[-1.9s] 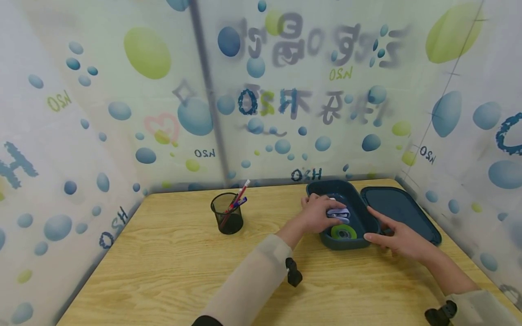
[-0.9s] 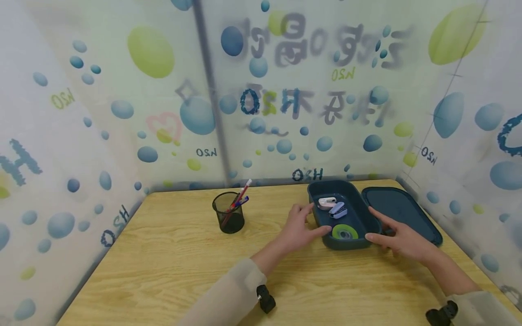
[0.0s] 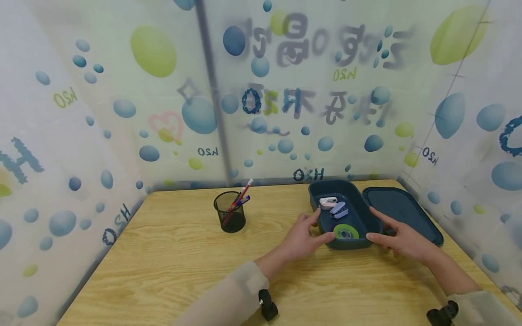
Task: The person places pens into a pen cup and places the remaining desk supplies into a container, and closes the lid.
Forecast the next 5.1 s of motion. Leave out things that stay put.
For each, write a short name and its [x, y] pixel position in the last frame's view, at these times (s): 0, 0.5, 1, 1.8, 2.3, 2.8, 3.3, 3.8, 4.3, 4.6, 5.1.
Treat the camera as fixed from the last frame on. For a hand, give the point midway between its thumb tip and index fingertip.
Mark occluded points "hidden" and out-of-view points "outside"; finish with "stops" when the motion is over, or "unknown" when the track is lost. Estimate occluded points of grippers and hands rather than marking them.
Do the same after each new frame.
right hand: [365, 222] [365, 222] [389, 219] [427, 245] [427, 248] [427, 246] [430, 242] [430, 238] [429, 237] [431, 229] [442, 222]

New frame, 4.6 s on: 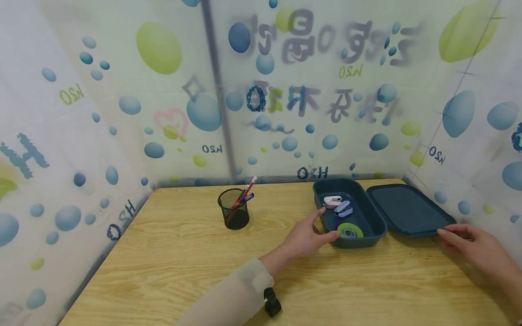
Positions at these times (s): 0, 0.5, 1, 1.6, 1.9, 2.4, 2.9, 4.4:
dark teal container lid: [410, 210] [414, 207] [417, 205] [411, 206] [409, 202] [406, 195] [397, 189] [355, 192]
right hand: [438, 229] [449, 222] [458, 215] [452, 213] [450, 211] [439, 203] [423, 197] [357, 219]

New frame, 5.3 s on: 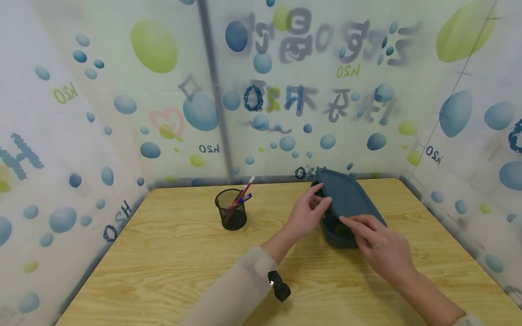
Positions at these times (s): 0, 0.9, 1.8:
left hand: [322, 190] [319, 201] [318, 209]
right hand: [342, 224] [370, 208] [369, 214]

